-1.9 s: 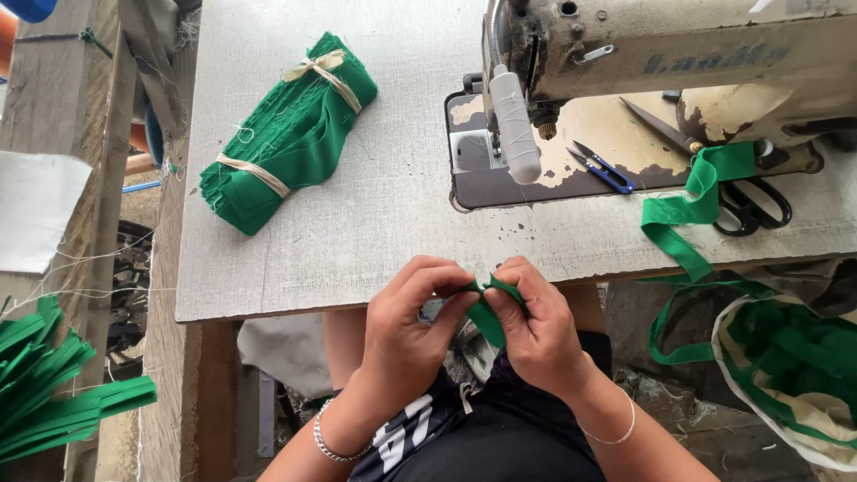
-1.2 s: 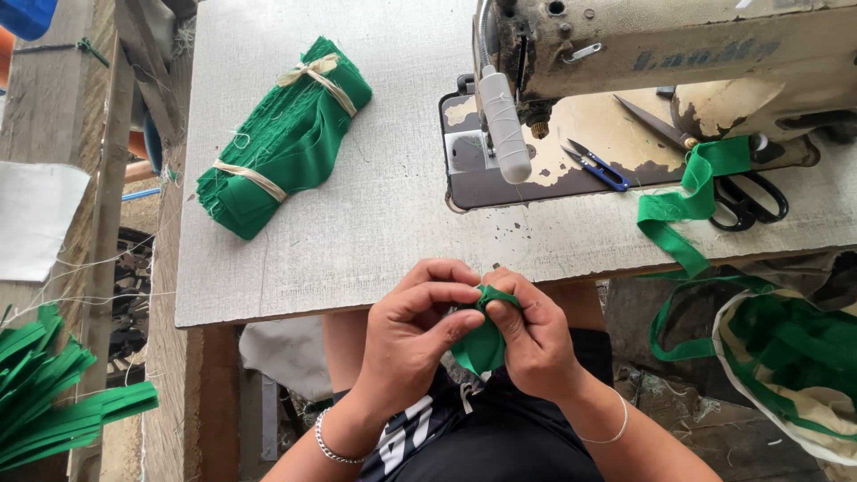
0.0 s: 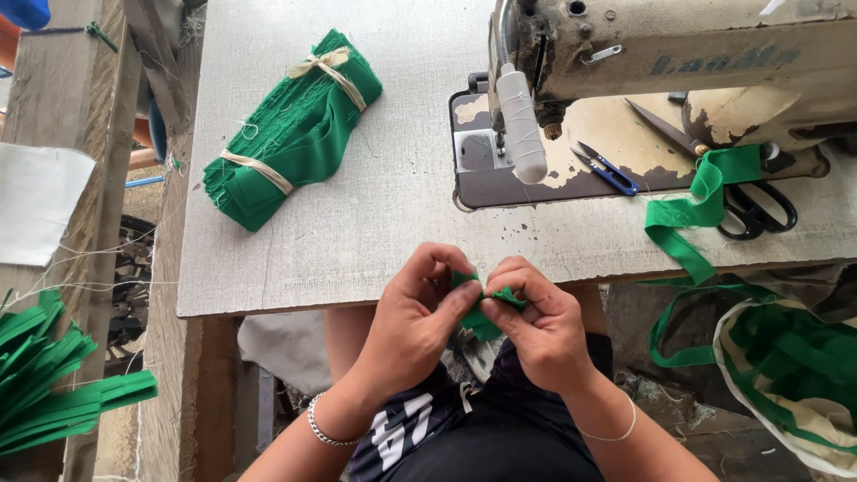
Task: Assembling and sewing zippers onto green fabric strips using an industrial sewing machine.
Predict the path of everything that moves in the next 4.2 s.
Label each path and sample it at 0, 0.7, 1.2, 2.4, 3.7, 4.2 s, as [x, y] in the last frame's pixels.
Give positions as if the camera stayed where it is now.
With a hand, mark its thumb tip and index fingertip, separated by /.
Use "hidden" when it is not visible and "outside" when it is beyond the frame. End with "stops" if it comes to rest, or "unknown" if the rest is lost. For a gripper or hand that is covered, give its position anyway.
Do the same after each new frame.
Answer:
green fabric strip with zipper: [479, 311] [480, 297] [479, 290] [380, 192] stops
left hand: [473, 285]/[469, 270] [474, 280]/[481, 277] [477, 262]/[479, 259] [484, 203]/[480, 197] [491, 190]/[489, 185] [489, 193]/[489, 186]
right hand: [481, 299]/[483, 299] [488, 288]/[487, 282] [507, 278]/[503, 243] [509, 183]/[505, 188] [542, 174]/[531, 163] [514, 207]/[493, 191]

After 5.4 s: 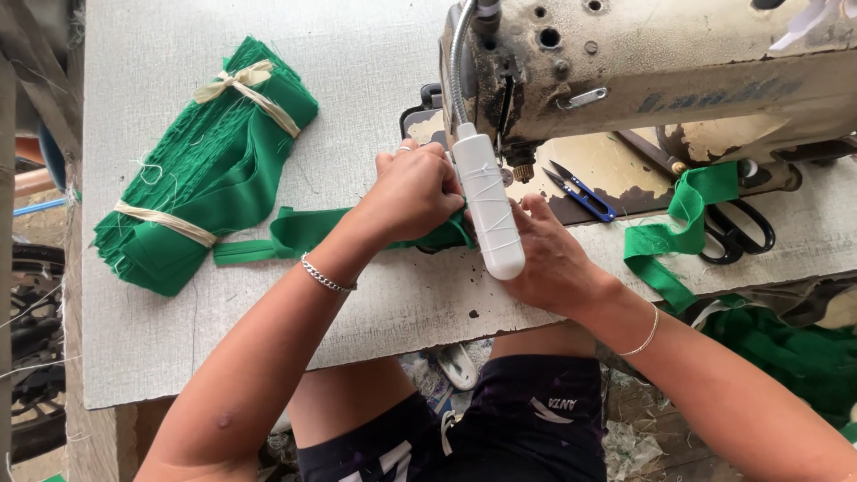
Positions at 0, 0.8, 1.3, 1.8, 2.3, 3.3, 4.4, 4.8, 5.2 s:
green fabric strip with zipper: [341, 228] [346, 232] [345, 213] [348, 205] [343, 203] [339, 197] [349, 225] [430, 287] [425, 292]
left hand: [456, 203]/[452, 206] [457, 235]/[455, 230] [451, 224]/[460, 199] [453, 221]/[462, 194] [457, 227]/[463, 197] [451, 220]/[456, 187] [438, 214]/[449, 211] [440, 228]/[459, 220] [460, 251]/[460, 245]
right hand: [490, 253]/[482, 244] [490, 252]/[484, 244] [488, 220]/[479, 206] [469, 229]/[479, 204] [484, 214]/[477, 207] [542, 169]/[474, 186] [517, 271]/[511, 270] [485, 253]/[458, 223] [477, 235]/[447, 210]

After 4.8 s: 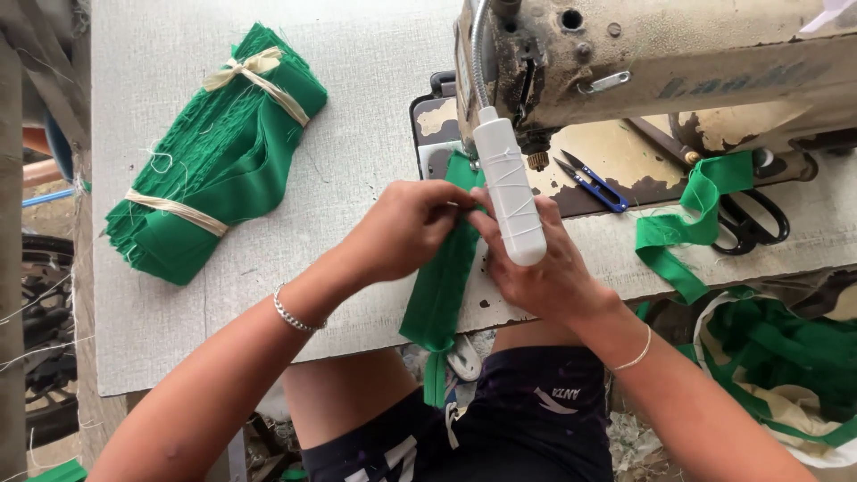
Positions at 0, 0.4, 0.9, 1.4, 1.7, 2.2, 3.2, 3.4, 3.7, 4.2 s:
green fabric strip with zipper: [442, 274] [437, 279] [457, 274] [470, 270] [473, 263] [478, 259] [490, 272] [490, 266] [493, 259] [487, 234]
left hand: [451, 216]/[471, 208] [472, 239]/[472, 232] [463, 239]/[472, 211] [469, 243]/[476, 207] [473, 240]/[478, 199] [447, 243]/[479, 215] [449, 325]/[484, 273] [461, 360]/[486, 276] [484, 359]/[493, 262] [488, 363]/[492, 264]
right hand: [497, 241]/[470, 210] [489, 223]/[459, 198] [508, 234]/[482, 217] [514, 237]/[489, 223] [512, 227]/[494, 216] [496, 306]/[483, 284] [525, 319]/[487, 299] [525, 329]/[493, 301] [506, 336]/[504, 295] [513, 310]/[502, 295]

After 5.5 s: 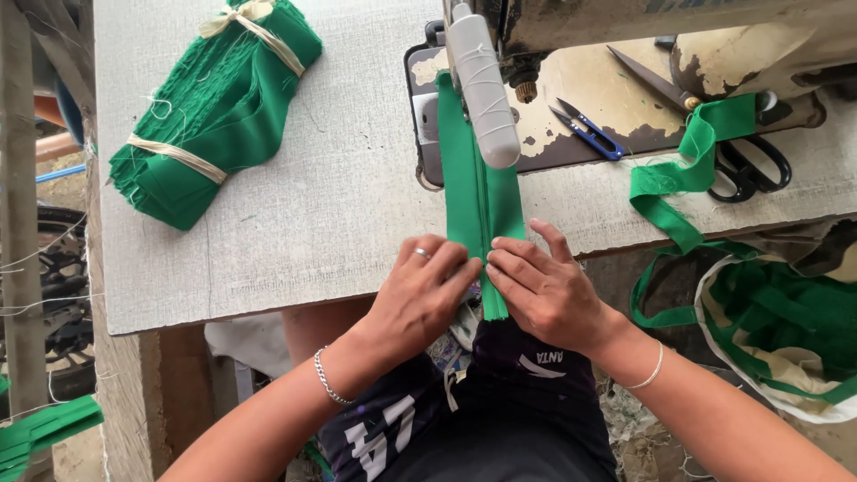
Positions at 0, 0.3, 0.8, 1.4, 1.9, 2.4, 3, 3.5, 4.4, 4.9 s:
green fabric strip with zipper: [482, 198] [483, 196] [485, 198] [486, 200] [485, 192] [458, 125] [438, 57] [438, 53] [387, 65] [375, 77]
left hand: [469, 270]/[475, 267] [467, 271]/[472, 247] [471, 263]/[467, 268] [478, 293]/[488, 259] [479, 293]/[480, 258] [466, 223]/[481, 186] [443, 148]/[466, 113] [447, 144]/[462, 115] [444, 158]/[454, 129] [452, 120]/[449, 120]
right hand: [496, 281]/[485, 270] [499, 281]/[486, 268] [499, 283]/[484, 271] [501, 291]/[487, 277] [504, 283]/[492, 270] [486, 212]/[483, 197] [487, 151]/[494, 143] [478, 159]/[473, 146] [490, 146]/[497, 148] [477, 148]/[490, 143]

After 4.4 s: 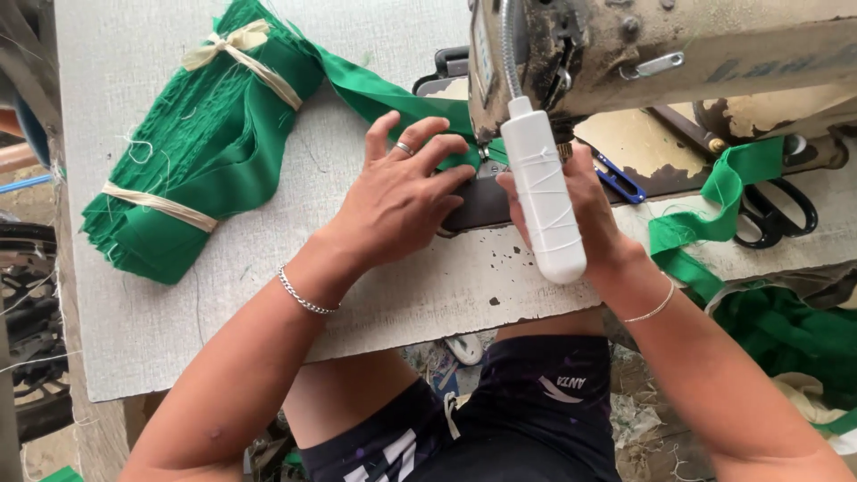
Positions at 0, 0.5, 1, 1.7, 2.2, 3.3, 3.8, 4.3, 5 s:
green fabric strip with zipper: [395, 104] [381, 115] [364, 179] [360, 169] [359, 162] [351, 132] [244, 328] [245, 326] [387, 269]
blue thread snips: [616, 178] [616, 178] [616, 178] [616, 178] [616, 178] [612, 173] [428, 262] [511, 227] [617, 181]
left hand: [457, 202]/[469, 174] [464, 160]/[461, 161] [467, 185]/[469, 186] [467, 199]/[475, 187] [466, 193]/[470, 183] [466, 165]/[455, 104] [372, 306]/[327, 256] [377, 312]/[341, 258] [476, 330]/[469, 332]
right hand: [506, 189]/[514, 193] [492, 190]/[506, 187] [502, 195]/[506, 185] [507, 175]/[501, 168] [508, 182]/[480, 173] [614, 177]/[611, 154] [419, 270]/[421, 252] [474, 244]/[479, 251] [520, 236]/[512, 224]

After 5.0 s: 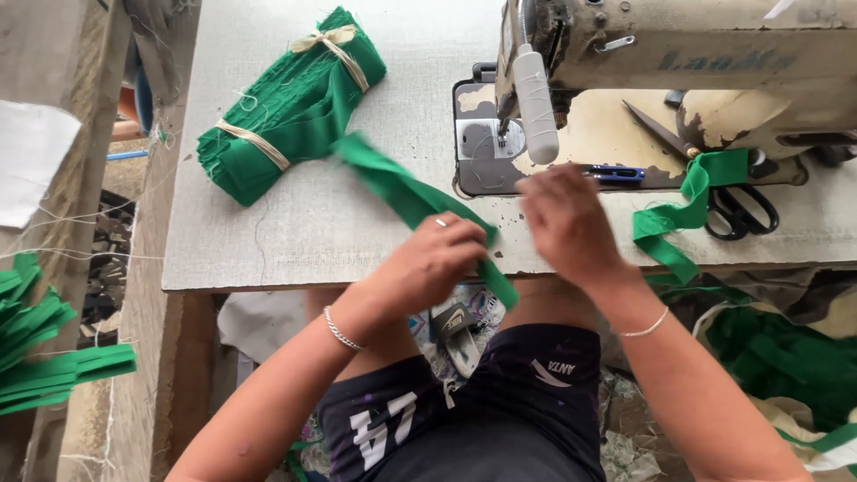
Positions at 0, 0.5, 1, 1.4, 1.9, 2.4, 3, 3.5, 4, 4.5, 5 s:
green fabric strip with zipper: [418, 204] [426, 198] [407, 204] [402, 218] [406, 237] [417, 219] [419, 209] [410, 188] [412, 183] stops
left hand: [481, 261]/[475, 265] [450, 253]/[451, 263] [467, 254]/[462, 246] [478, 261]/[482, 235] [483, 211]/[486, 198] [487, 181]/[491, 165] [500, 174]/[509, 152] [500, 155]/[505, 140] [501, 155]/[497, 141] [501, 154]/[499, 141] [495, 155]/[497, 155]
right hand: [525, 197]/[520, 187] [468, 213]/[456, 204] [463, 291]/[493, 282] [482, 251]/[478, 247] [499, 212]/[492, 200] [512, 194]/[510, 188] [502, 218]/[506, 194] [498, 193]/[506, 175] [499, 201]/[508, 175] [497, 199]/[509, 182] [495, 201]/[510, 186]

